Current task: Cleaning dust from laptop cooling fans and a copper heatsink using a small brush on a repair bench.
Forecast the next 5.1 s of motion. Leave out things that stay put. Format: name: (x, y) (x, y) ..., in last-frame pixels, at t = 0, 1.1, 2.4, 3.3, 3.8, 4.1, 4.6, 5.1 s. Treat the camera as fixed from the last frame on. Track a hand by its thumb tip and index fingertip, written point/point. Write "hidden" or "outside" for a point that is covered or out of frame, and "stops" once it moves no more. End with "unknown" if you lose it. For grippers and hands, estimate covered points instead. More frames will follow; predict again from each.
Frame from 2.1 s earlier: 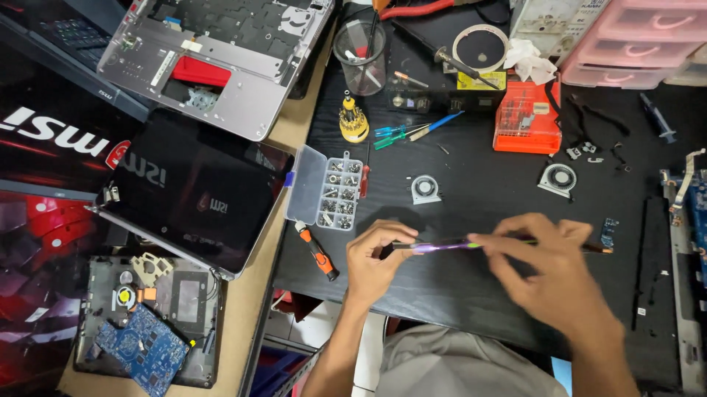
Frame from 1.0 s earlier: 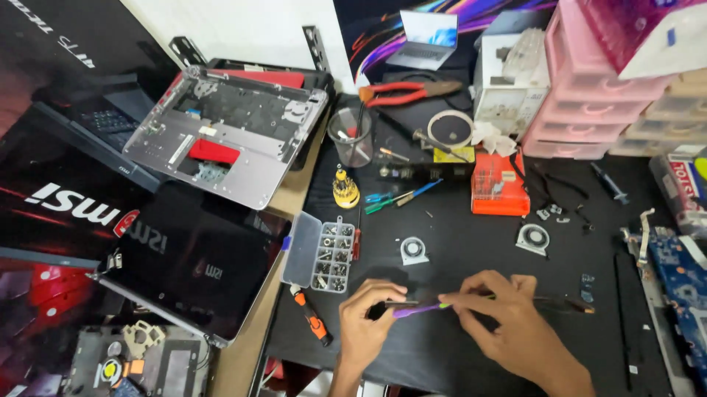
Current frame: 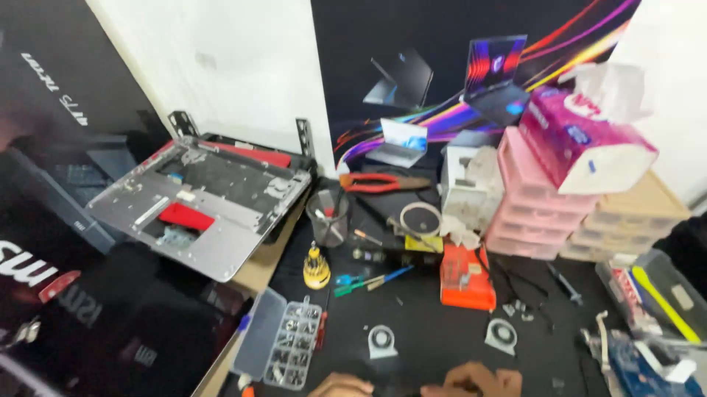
left hand: (395, 371)/(381, 365) outside outside outside outside outside outside outside
right hand: (434, 373)/(421, 386) outside outside outside outside outside outside outside

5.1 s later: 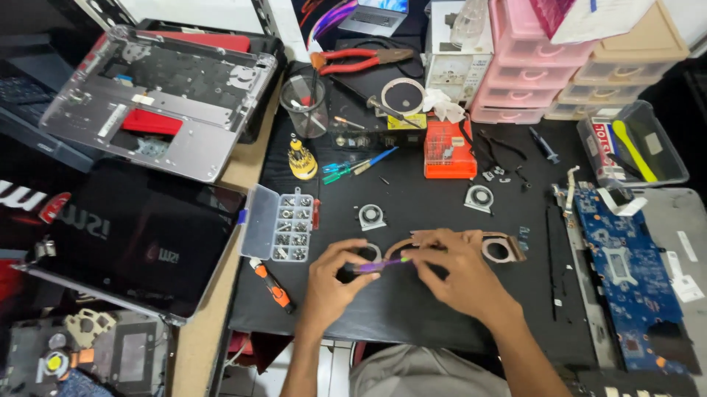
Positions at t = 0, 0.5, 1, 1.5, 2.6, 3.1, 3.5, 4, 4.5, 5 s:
purple toothbrush: (398, 261) (391, 258) (387, 247) (385, 245) (387, 238) (387, 248) (392, 242) (396, 235) (390, 245) (385, 244)
left hand: (376, 275)/(369, 266) (375, 278)/(359, 247) (375, 278)/(358, 232) (376, 273)/(350, 224) (376, 279)/(346, 224) (380, 276)/(348, 229) (375, 269)/(371, 262) stops
right hand: (417, 261)/(404, 261) (406, 259)/(398, 257) (401, 248)/(394, 248) (398, 245)/(386, 243) (400, 242)/(393, 240) (398, 247)/(387, 243) (404, 240)/(393, 238) (411, 233)/(399, 231) (404, 244)/(393, 242) (396, 244)/(386, 242)

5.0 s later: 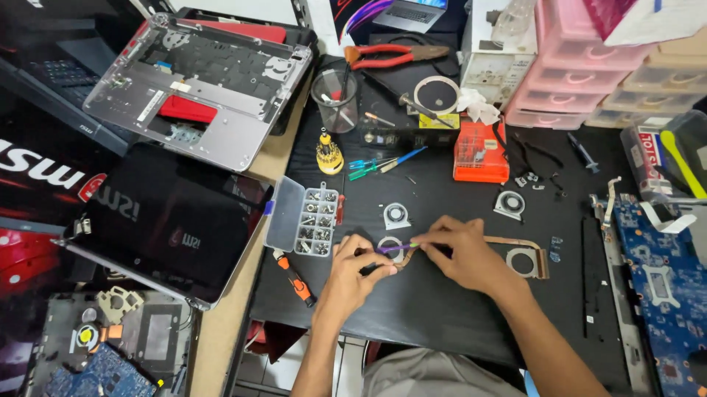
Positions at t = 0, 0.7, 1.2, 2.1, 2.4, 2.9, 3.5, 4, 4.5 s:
purple toothbrush: (410, 245) (432, 241) (432, 245) (424, 236) (423, 233) (417, 239) (428, 254) (437, 253) (432, 248)
left hand: (395, 270)/(392, 267) (395, 270)/(391, 268) (395, 272)/(394, 238) (398, 272)/(389, 241) stops
right hand: (422, 246)/(411, 243) (448, 243)/(436, 238) (447, 245)/(435, 244) (439, 238)/(427, 233) (434, 236)/(427, 234) (432, 240)/(421, 238) (442, 253)/(428, 249) (451, 252)/(442, 251) (447, 251)/(438, 249)

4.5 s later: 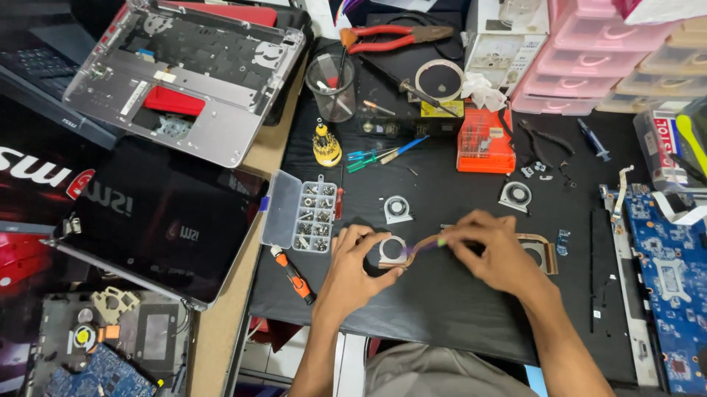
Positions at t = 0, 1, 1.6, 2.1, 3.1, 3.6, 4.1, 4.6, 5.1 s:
purple toothbrush: (435, 244) (418, 253) (436, 258) (427, 268) (434, 267) (422, 268) (429, 268) (427, 268) (423, 269)
left hand: (400, 273)/(389, 237) (401, 276)/(390, 238) (399, 277)/(388, 236) (399, 275)/(391, 255) (398, 277)/(388, 260) (399, 277)/(391, 259) stops
right hand: (451, 247)/(442, 244) (424, 251)/(412, 250) (448, 256)/(439, 253) (444, 272)/(433, 263) (453, 272)/(439, 264) (438, 273)/(425, 266) (448, 274)/(434, 265) (443, 276)/(430, 266) (442, 273)/(432, 268)

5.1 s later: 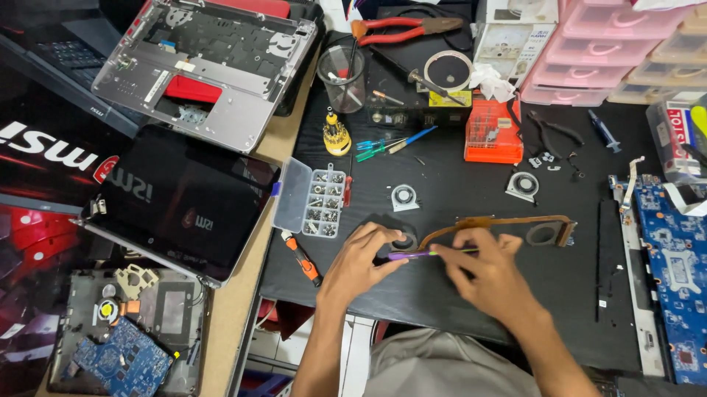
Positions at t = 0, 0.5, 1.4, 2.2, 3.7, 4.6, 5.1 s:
purple toothbrush: (429, 254) (424, 238) (435, 223) (445, 230) (453, 253) (458, 243) (463, 244)
left hand: (405, 260)/(401, 241) (404, 261)/(397, 226) (408, 262)/(394, 224) (408, 258)/(395, 232) stops
right hand: (447, 258)/(437, 253) (443, 239)/(433, 239) (447, 227)/(441, 224) (461, 232)/(454, 229) (466, 259)/(458, 252) (469, 251)/(464, 246) (473, 257)/(471, 245)

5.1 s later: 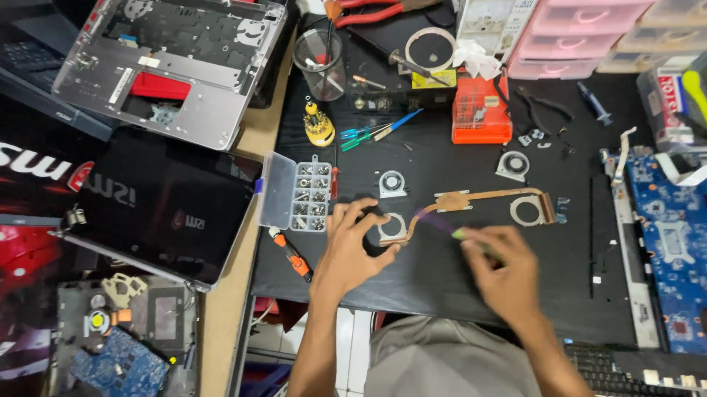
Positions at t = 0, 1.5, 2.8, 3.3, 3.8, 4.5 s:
purple toothbrush: (454, 232) (466, 228) (472, 224) (477, 226) (476, 242) (482, 230)
copper heatsink with heat pipe: (453, 201) (444, 233) stops
left hand: (397, 251)/(387, 223) (411, 237)/(409, 239) (411, 239)/(407, 241) (410, 240)/(406, 242) (411, 239)/(405, 243) (424, 235)/(402, 245)
right hand: (465, 245)/(462, 232) (474, 235)/(468, 229) (482, 231)/(478, 222) (487, 232)/(483, 224) (485, 242)/(480, 236) (492, 235)/(486, 229)

